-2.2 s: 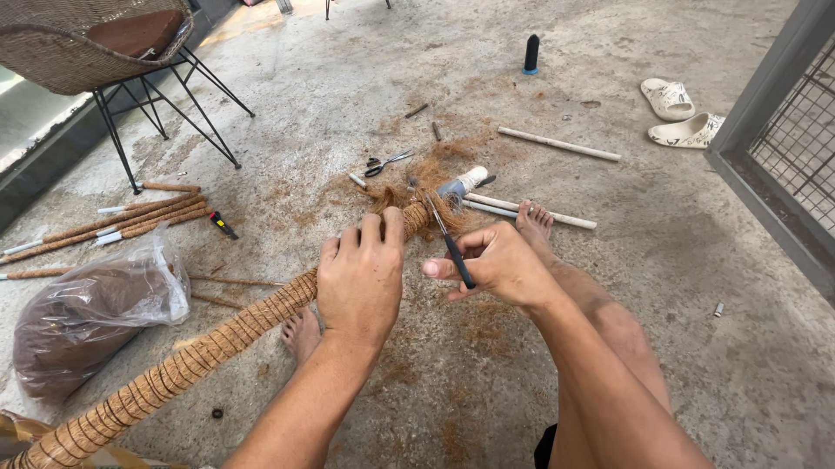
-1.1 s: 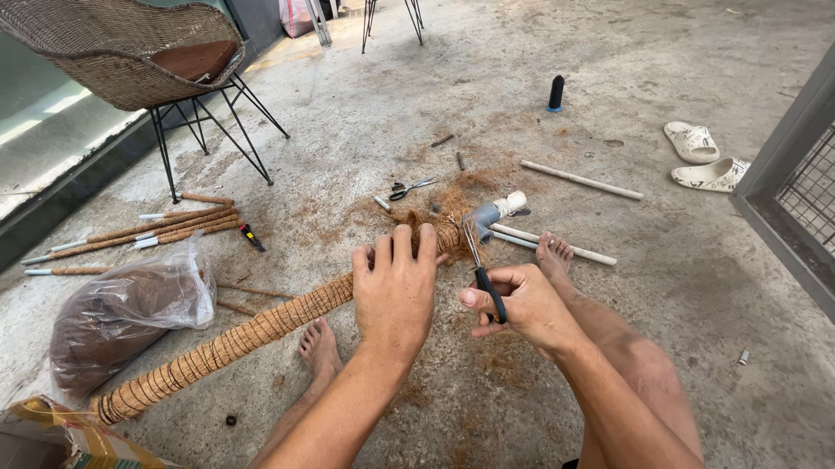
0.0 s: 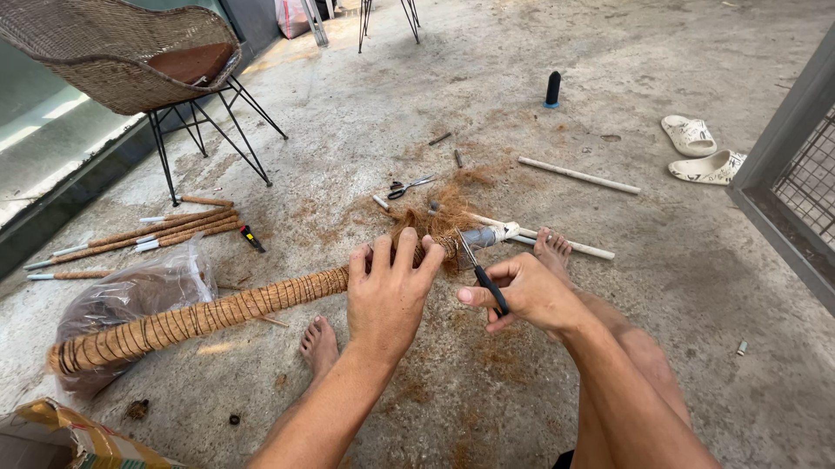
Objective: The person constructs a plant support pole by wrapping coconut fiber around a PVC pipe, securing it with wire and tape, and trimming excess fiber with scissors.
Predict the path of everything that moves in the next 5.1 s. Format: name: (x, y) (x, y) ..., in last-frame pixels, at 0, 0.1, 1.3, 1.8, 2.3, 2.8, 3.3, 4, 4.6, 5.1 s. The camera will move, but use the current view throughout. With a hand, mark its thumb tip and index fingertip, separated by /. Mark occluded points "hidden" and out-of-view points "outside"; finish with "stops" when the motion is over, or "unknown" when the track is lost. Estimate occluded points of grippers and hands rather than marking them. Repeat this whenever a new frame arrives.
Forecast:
coconut fiber wrapped pole: (284, 294) (280, 293) (267, 274) (259, 275) (256, 281) (259, 293) (272, 305) (266, 290) (263, 294) (256, 293)
black and orange handled scissors: (479, 272) (477, 272) (490, 293) (480, 302) (480, 316) (470, 314) (468, 316) (463, 315) (460, 303) (474, 311)
left hand: (413, 266)/(423, 243) (414, 268)/(423, 245) (424, 263)/(420, 270) (427, 289)/(416, 307) (432, 288)/(419, 302) (422, 295)/(415, 308) (414, 291)/(417, 317) (422, 273)/(420, 281) (418, 272)/(419, 278) (430, 296)/(420, 312)
right hand: (463, 297)/(488, 308) (461, 296)/(482, 307) (479, 312)/(485, 329) (472, 307)/(476, 342) (461, 345)/(488, 358) (448, 349)/(482, 354) (447, 348)/(483, 353) (433, 351)/(484, 354) (431, 336)/(477, 341) (451, 338)/(487, 344)

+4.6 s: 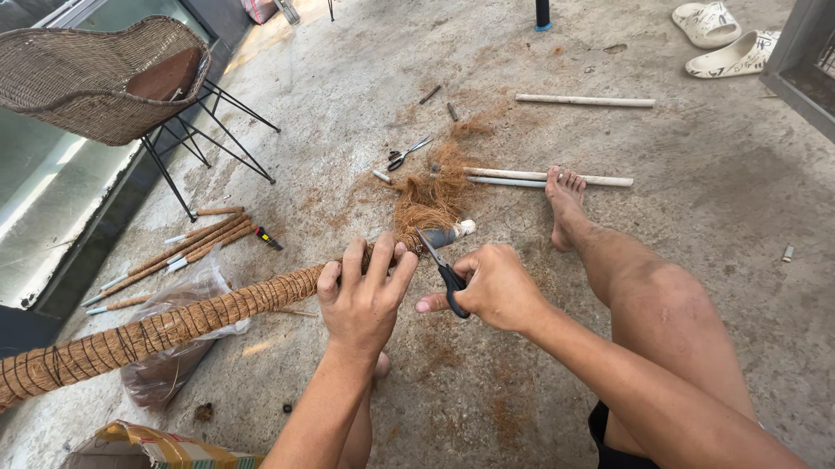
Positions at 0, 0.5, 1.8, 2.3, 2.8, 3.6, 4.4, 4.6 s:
coconut fiber wrapped pole: (235, 306) (230, 306) (252, 309) (249, 297) (256, 283) (218, 281) (260, 233) (330, 219)
black and orange handled scissors: (445, 271) (460, 277) (464, 294) (492, 284) (448, 228) (491, 207) (521, 265) (509, 284)
left hand: (393, 249)/(395, 256) (412, 271)/(406, 289) (412, 275)/(419, 306) (425, 277)/(414, 293) (425, 277)/(413, 293) (409, 265)/(405, 279) (364, 272)/(382, 271) (401, 286)/(404, 286)
right hand: (420, 312)/(470, 307) (440, 310)/(481, 307) (454, 341)/(495, 326) (471, 316)/(510, 309) (424, 250)/(426, 249) (475, 226)/(480, 210) (537, 302)/(527, 286) (534, 318)/(527, 304)

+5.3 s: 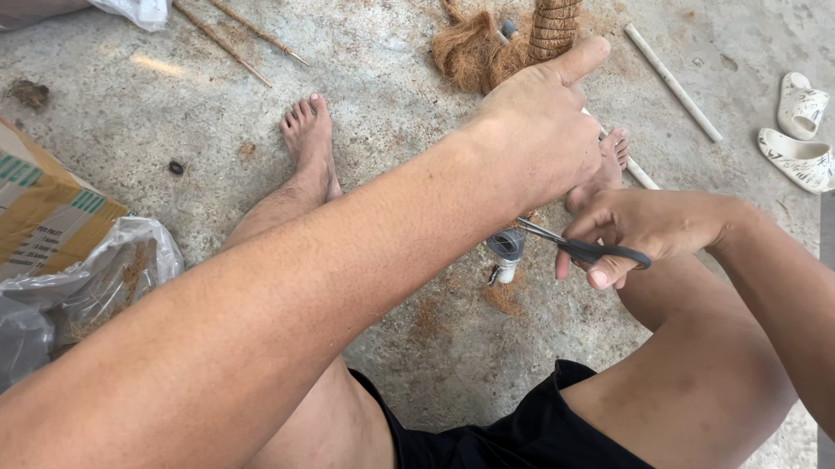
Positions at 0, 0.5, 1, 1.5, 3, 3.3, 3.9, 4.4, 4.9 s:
coconut fiber wrapped pole: (555, 39) (608, 38) (630, 35) outside outside outside outside outside outside
black and orange handled scissors: (574, 246) (568, 241) (581, 239) (652, 186) (728, 266) (724, 255) (688, 225) (676, 241) (657, 253)
left hand: (523, 179)/(522, 170) (533, 216)/(541, 181) (566, 200)/(540, 165) (532, 126)/(529, 122) (567, 203)/(568, 174) (576, 203)/(573, 185) (568, 208)/(561, 203) (552, 209)/(554, 203) (533, 179)/(531, 177)
right hand: (582, 296)/(564, 273) (560, 271)/(546, 266) (562, 273)/(575, 261) (618, 242)/(608, 189) outside/(614, 293) outside/(608, 289) outside/(590, 272) (747, 295)/(621, 309) (707, 303)/(626, 319)

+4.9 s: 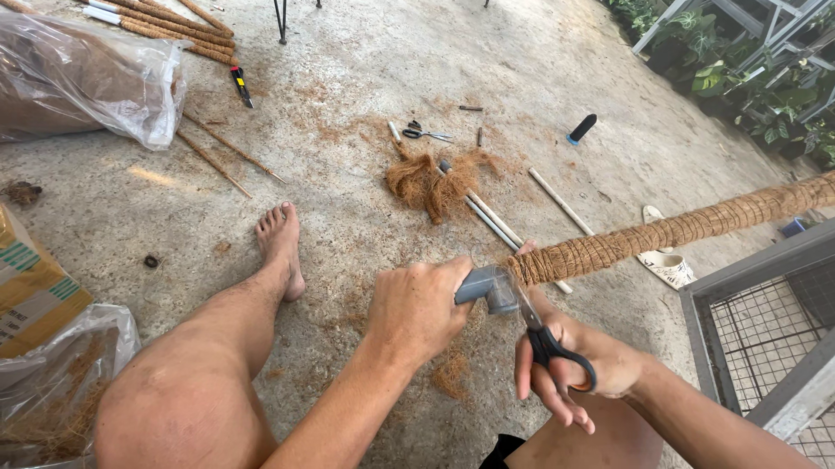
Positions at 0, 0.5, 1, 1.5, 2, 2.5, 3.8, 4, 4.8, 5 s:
coconut fiber wrapped pole: (652, 236) (648, 221) (644, 217) (652, 243) (650, 249) (643, 212) (627, 258) (622, 255) stops
black and orange handled scissors: (539, 334) (551, 327) (531, 307) (532, 326) (529, 331) (539, 347) (526, 340) (523, 337) (516, 343) (510, 326)
left hand: (461, 285)/(459, 283) (459, 276)/(454, 277) (454, 275)/(455, 268) (452, 262)/(451, 276) (469, 301)/(457, 288) (472, 319)/(460, 294) (478, 328)/(463, 308) (478, 330)/(462, 299) (466, 326)/(456, 294) (465, 327)/(459, 296)
right hand: (566, 361)/(528, 388) (613, 357)/(521, 381) (596, 322)/(493, 353) (606, 350)/(511, 381) (561, 352)/(520, 384) (587, 368)/(523, 395) (587, 364)/(505, 385) (581, 356)/(498, 380) (581, 361)/(496, 393) (570, 338)/(488, 377)

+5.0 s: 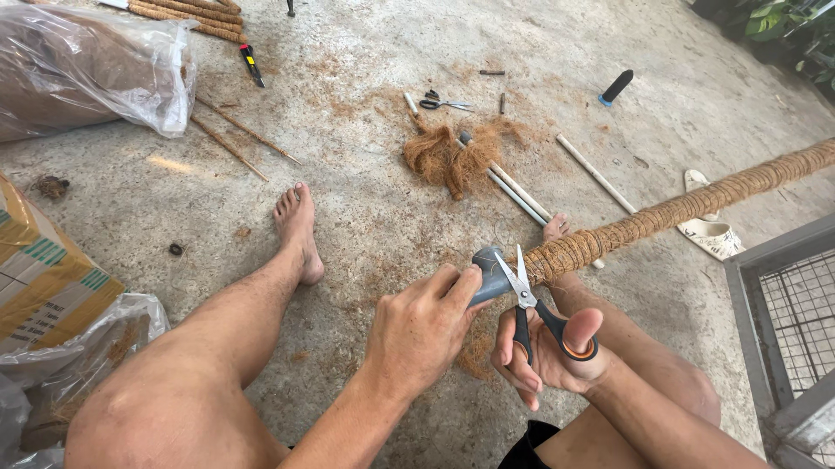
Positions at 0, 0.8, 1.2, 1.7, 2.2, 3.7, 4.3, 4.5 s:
coconut fiber wrapped pole: (659, 218) (663, 52) outside outside outside hidden hidden hidden
black and orange handled scissors: (531, 306) (673, 278) (561, 130) outside outside outside hidden hidden
left hand: (481, 309)/(474, 276) (451, 175)/(424, 171) (480, 90)/(480, 121) outside outside unknown
right hand: (597, 318)/(508, 359) (703, 314)/(621, 297) (546, 145)/(557, 142) outside outside unknown

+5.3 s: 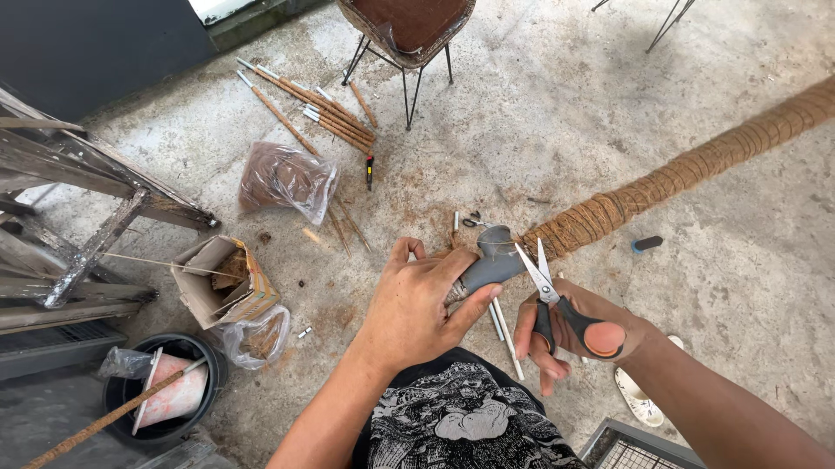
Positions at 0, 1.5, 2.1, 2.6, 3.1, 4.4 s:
coconut fiber wrapped pole: (652, 188) (652, 136) (599, 126) (595, 131) (583, 123) (586, 111)
black and orange handled scissors: (553, 302) (562, 281) (566, 275) (540, 252) (559, 247) (580, 199)
left hand: (496, 294)/(475, 277) (498, 289)/(479, 279) (479, 279)/(466, 284) (488, 278)/(465, 273) (465, 269)/(475, 303) (467, 247)/(483, 288)
right hand: (572, 331)/(525, 344) (535, 303)/(578, 273) (533, 294)/(580, 274) (528, 275)/(572, 269) (532, 269)/(573, 253) (552, 216)/(590, 196)

